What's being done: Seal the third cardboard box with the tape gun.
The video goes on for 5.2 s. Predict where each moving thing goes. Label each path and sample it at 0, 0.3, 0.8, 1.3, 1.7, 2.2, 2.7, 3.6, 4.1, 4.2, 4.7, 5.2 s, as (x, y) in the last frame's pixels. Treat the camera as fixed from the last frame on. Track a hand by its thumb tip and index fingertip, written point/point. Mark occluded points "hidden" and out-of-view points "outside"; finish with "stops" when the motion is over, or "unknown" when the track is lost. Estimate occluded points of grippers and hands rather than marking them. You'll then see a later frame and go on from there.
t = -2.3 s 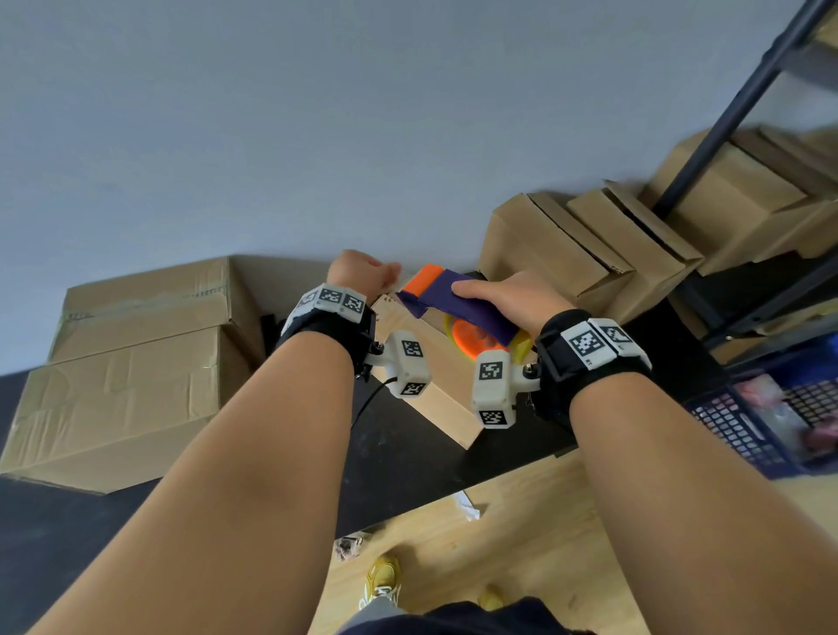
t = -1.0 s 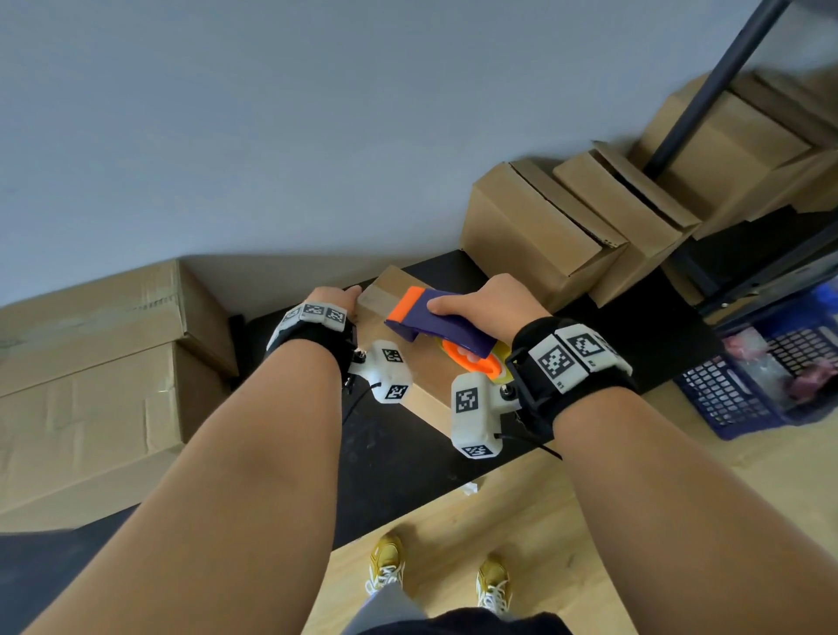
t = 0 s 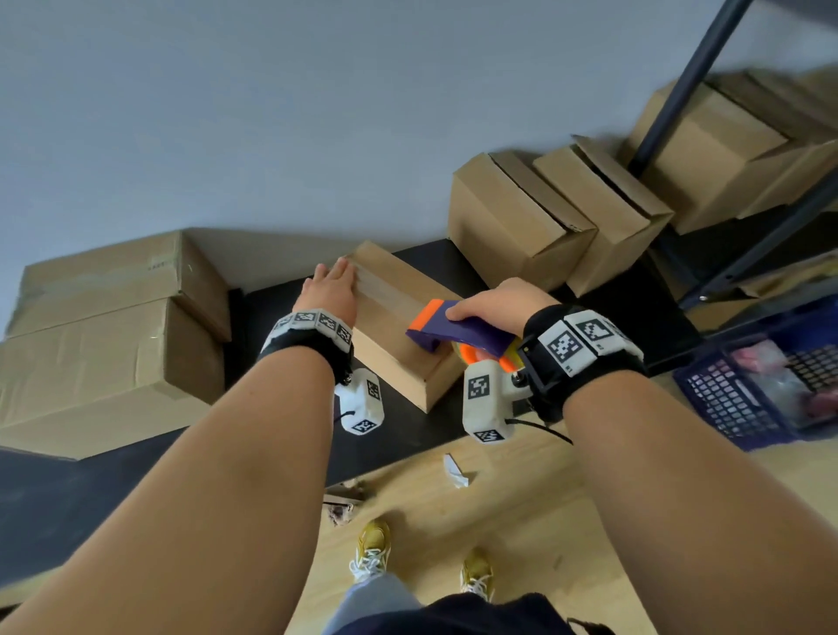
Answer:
small cardboard box: (393, 321) (392, 322) (399, 316) (397, 312) (400, 311) (401, 310) (402, 313) (399, 311) (403, 308) (398, 307) (408, 310) (392, 299)
purple and orange tape gun: (462, 333) (470, 340) (506, 359) (512, 367) (531, 387) (522, 392) (507, 391) (531, 388) (529, 390) (529, 386) (506, 305) (461, 286)
left hand: (331, 294)/(350, 258) (368, 296)/(371, 275) (400, 301)/(373, 271) (430, 316)/(417, 288) (436, 318)/(421, 289) (457, 321)/(421, 292) (469, 326)/(421, 294) (472, 335)/(450, 292) (471, 330)/(463, 294) (472, 324)/(460, 290) (396, 308)/(389, 289) (350, 297)/(335, 271)
right hand: (445, 315)/(471, 322) (450, 320)/(475, 336) (494, 346)/(511, 358) (497, 351)/(511, 371) (517, 375)/(529, 393) (512, 379)/(525, 395) (500, 371)/(522, 386) (523, 370)/(534, 389) (520, 370)/(536, 388) (521, 366)/(538, 383) (508, 272)/(523, 304) (451, 258)/(466, 306)

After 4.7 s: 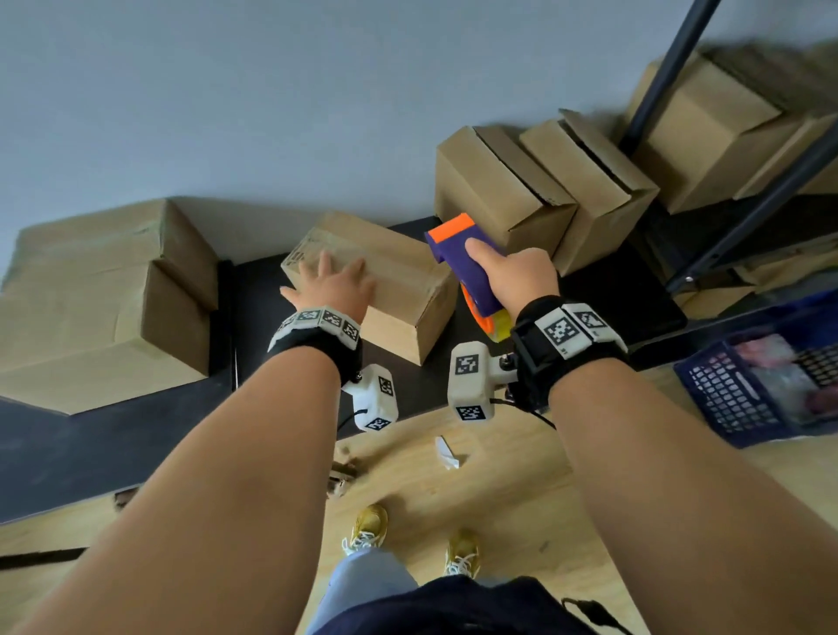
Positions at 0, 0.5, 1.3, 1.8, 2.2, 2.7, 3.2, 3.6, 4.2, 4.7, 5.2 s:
small cardboard box: (382, 280) (368, 271) (351, 268) (362, 271) (362, 271) (362, 271) (362, 271) (362, 271) (362, 271) (354, 266) (351, 265)
purple and orange tape gun: (471, 274) (415, 249) (403, 240) (414, 244) (440, 258) (479, 279) (462, 267) (446, 261) (446, 270) (444, 269) (461, 305)
left hand: (367, 277)/(364, 259) (325, 266)/(314, 241) (320, 275)/(280, 265) (356, 186)/(380, 230) (384, 240)/(390, 245) (396, 213)/(393, 221) (397, 173)/(390, 186) (396, 183)/(393, 198) (391, 213)/(387, 204) (401, 211)/(398, 227) (418, 230)/(411, 219)
right hand: (472, 239)/(491, 274) (411, 222)/(432, 274) (401, 214)/(427, 267) (416, 220)/(428, 262) (439, 233)/(448, 276) (465, 253)/(485, 294) (458, 242)/(476, 278) (441, 236)/(463, 278) (441, 240)/(464, 286) (435, 236)/(462, 280) (453, 282)/(470, 314)

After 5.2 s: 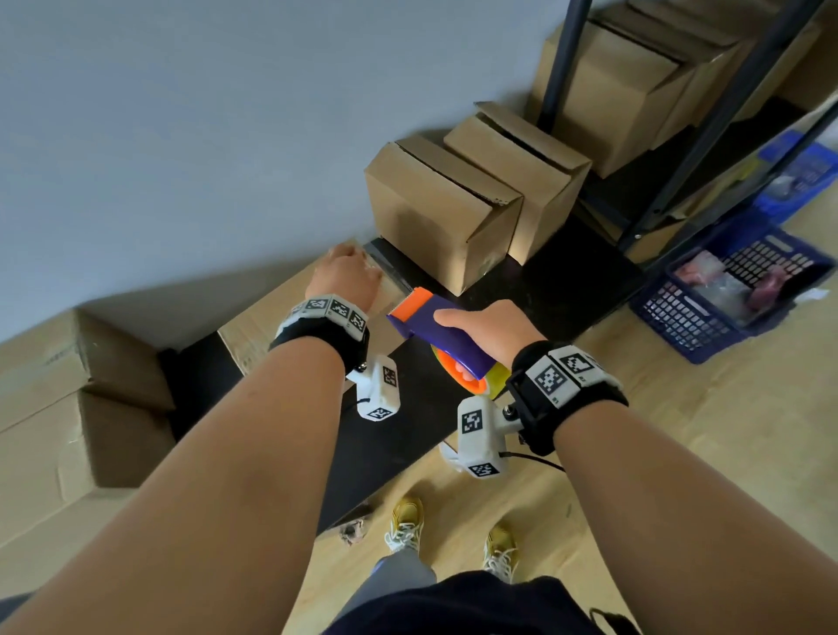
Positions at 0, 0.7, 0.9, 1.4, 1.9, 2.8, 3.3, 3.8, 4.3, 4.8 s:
small cardboard box: (314, 325) (314, 323) (310, 321) (310, 322) (312, 322) (333, 347) (329, 350) (344, 348) (340, 350) (337, 353)
purple and orange tape gun: (446, 338) (430, 342) (424, 332) (428, 325) (462, 329) (434, 315) (425, 327) (360, 323) stops
left hand: (372, 264)/(360, 254) (387, 279)/(354, 247) (387, 278)/(354, 246) (390, 280)/(354, 247) (404, 294)/(354, 249) (355, 282)/(324, 267) (355, 281)/(323, 268) (319, 291)/(304, 280) stops
right hand: (430, 316)/(454, 339) (418, 314)/(441, 338) (424, 316)/(445, 335) (429, 301)/(434, 324) (465, 314)/(478, 335) (443, 334)/(439, 325) (434, 365)/(454, 348) (384, 282)/(388, 282) (373, 286)/(356, 272) (365, 277)/(355, 273)

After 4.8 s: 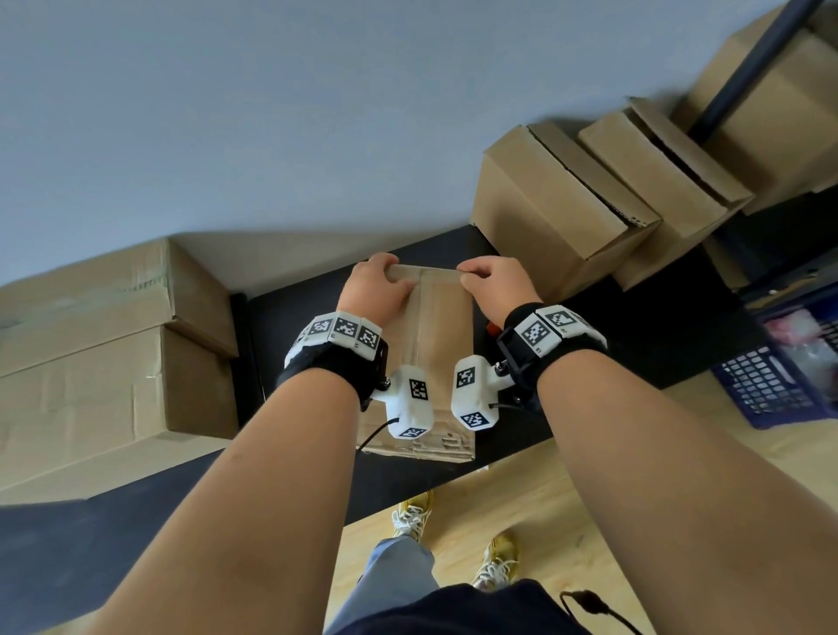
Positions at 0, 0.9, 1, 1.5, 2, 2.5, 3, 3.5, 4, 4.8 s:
small cardboard box: (424, 351) (426, 357) (427, 356) (414, 345) (392, 335) (395, 320) (417, 314) (422, 314) (423, 322) (423, 322)
purple and orange tape gun: (495, 333) (495, 333) (495, 333) (495, 333) (495, 333) (495, 333) (549, 355) (572, 355) (672, 364) (725, 403)
left hand: (409, 279)/(395, 258) (415, 269)/(413, 279) (414, 268)/(412, 278) (340, 267)/(337, 285) (295, 303)/(278, 318) (438, 303)/(424, 268) (445, 291)/(421, 262) (444, 291)/(418, 263) (466, 268)/(470, 291) (492, 272)/(491, 280)
right hand: (468, 274)/(456, 266) (451, 276)/(450, 280) (450, 275)/(449, 280) (460, 281)/(473, 309) (444, 317)/(480, 316) (503, 301)/(503, 288) (502, 371)/(531, 384) (540, 327)/(547, 353) (572, 256)/(572, 302) (557, 271)/(560, 319)

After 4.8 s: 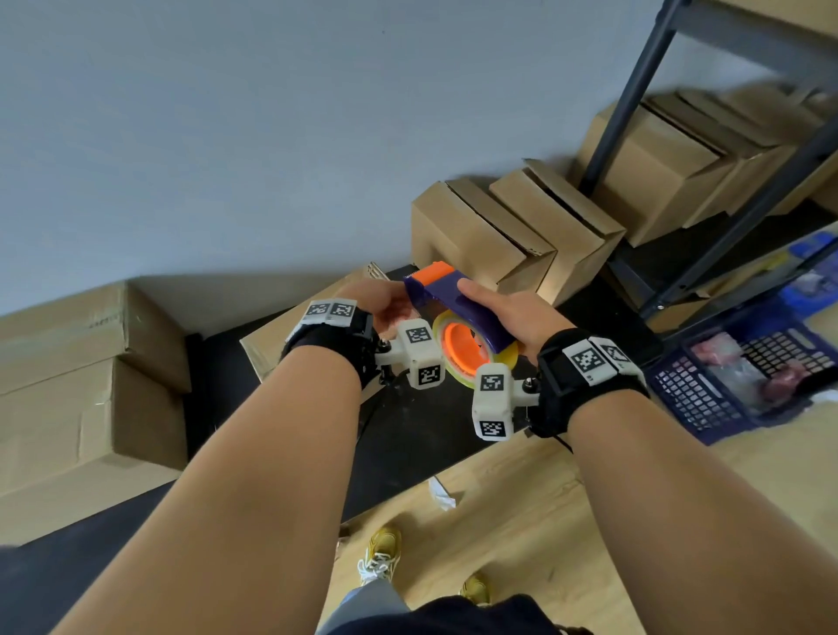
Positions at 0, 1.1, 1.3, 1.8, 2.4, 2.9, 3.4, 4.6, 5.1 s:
small cardboard box: (325, 334) (325, 334) (325, 334) (325, 334) (325, 334) (332, 327) (345, 331) (338, 324) (338, 320)
purple and orange tape gun: (462, 318) (454, 320) (438, 311) (428, 306) (430, 309) (442, 324) (476, 359) (470, 350) (461, 352)
left hand: (414, 296)/(410, 300) (374, 250)/(373, 255) (368, 251)/(367, 258) (365, 255)/(364, 264) (364, 260)/(366, 256) (377, 293)/(387, 267) (405, 295)/(385, 269) (422, 314)/(384, 276) (421, 318)/(385, 276)
right hand: (451, 285)/(469, 330) (446, 302)/(471, 329) (436, 297)/(461, 325) (428, 296)/(458, 322) (430, 296)/(461, 320) (432, 307)/(464, 329) (461, 341)/(482, 361) (468, 348)/(481, 362) (455, 384)/(467, 390)

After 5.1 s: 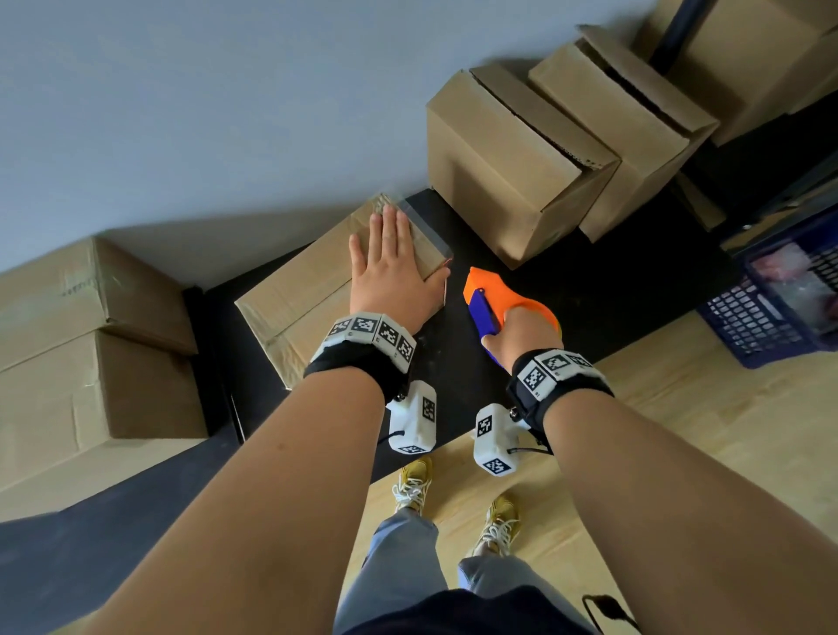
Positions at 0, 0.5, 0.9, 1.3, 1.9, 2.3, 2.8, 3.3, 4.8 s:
small cardboard box: (338, 288) (329, 289) (348, 300) (355, 307) (362, 297) (375, 299) (379, 298) (380, 294) (342, 264)
purple and orange tape gun: (501, 312) (489, 316) (446, 327) stops
left hand: (445, 262)/(398, 210) (412, 232)/(389, 200) (332, 237)/(337, 217) (312, 236)/(315, 221) (320, 234)/(322, 212) (318, 237)/(334, 217) (359, 227)/(363, 215) (362, 216)/(351, 203) (301, 208)/(297, 230)
right hand: (488, 336)/(502, 341) (490, 308)/(508, 315) (418, 253)/(435, 287) (413, 243)/(421, 226) (426, 232)/(408, 196) (413, 220)/(401, 205) (405, 220)/(390, 214) (392, 210)/(394, 207) (406, 209)/(417, 242)

